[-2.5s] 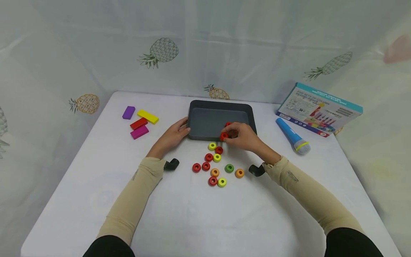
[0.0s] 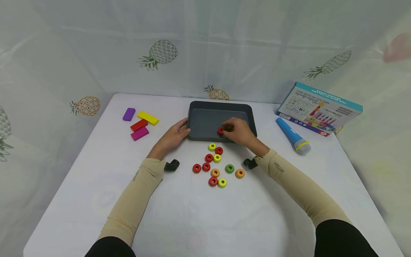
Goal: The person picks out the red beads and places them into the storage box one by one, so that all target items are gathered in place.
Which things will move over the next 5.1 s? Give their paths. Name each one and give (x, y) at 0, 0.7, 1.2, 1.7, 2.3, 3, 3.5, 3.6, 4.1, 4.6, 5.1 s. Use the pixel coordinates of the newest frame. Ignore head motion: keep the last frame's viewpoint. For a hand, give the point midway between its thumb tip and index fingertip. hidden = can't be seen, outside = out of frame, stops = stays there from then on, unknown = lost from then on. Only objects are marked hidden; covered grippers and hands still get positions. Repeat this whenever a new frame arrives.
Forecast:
red ring bead: (219, 151) (219, 151) (219, 150) (218, 150) (219, 148) (221, 139) (220, 131) (220, 130) (222, 123) (221, 119) (221, 119)
right hand: (223, 129) (220, 151) (219, 153) (219, 153) (220, 151) (222, 141) (221, 133) (221, 131) (223, 123) (223, 119) (222, 119)

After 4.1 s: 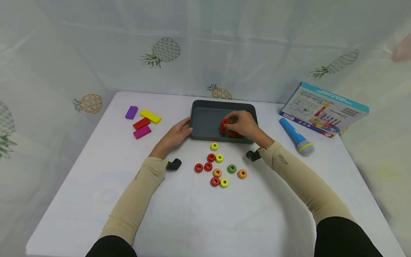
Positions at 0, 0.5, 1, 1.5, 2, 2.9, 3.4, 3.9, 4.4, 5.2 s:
right hand: (226, 123) (226, 119) (225, 118) (226, 119) (228, 119) (224, 131) (219, 151) (212, 175) (210, 187) (212, 188)

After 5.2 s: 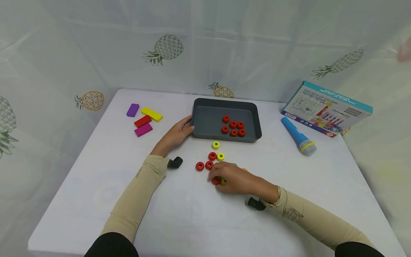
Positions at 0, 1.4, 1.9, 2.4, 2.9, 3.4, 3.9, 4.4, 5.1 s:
red ring bead: (216, 181) (217, 163) (215, 152) (213, 139) (213, 127) (212, 121) (212, 124) (213, 128) (213, 128)
right hand: (214, 187) (214, 168) (212, 154) (210, 141) (210, 129) (209, 121) (211, 125) stops

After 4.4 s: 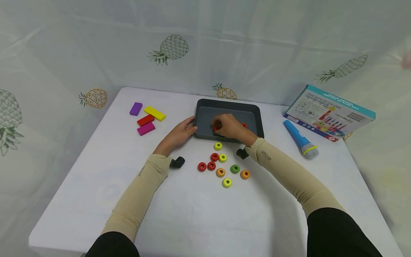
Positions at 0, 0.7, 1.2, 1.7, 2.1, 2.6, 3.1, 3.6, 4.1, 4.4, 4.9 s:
red ring bead: (215, 157) (215, 157) (215, 157) (215, 157) (215, 157) (215, 157) (215, 157) (214, 154) (211, 148) (210, 144) (209, 140)
right hand: (215, 129) (216, 128) (214, 135) (214, 149) (214, 157) (214, 161) (214, 160) (213, 157) (211, 149) (210, 146) (209, 141)

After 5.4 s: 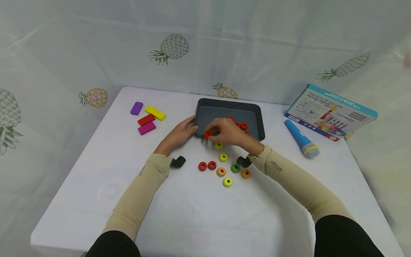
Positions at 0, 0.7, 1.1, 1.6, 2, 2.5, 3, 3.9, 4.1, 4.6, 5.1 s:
right hand: (208, 136) (206, 127) (205, 128) (205, 129) (205, 129) (206, 128) (206, 140) (205, 163) (204, 166) stops

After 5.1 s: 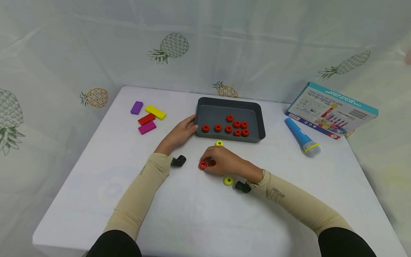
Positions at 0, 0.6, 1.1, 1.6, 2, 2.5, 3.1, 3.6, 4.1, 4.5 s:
red ring bead: (203, 165) (202, 149) (203, 141) (206, 132) (208, 125) (210, 118) (210, 120) (211, 121) (210, 121) hidden
right hand: (203, 168) (203, 151) (204, 143) (207, 133) (210, 125) (211, 118) (211, 121) (211, 122) (212, 119) (210, 129)

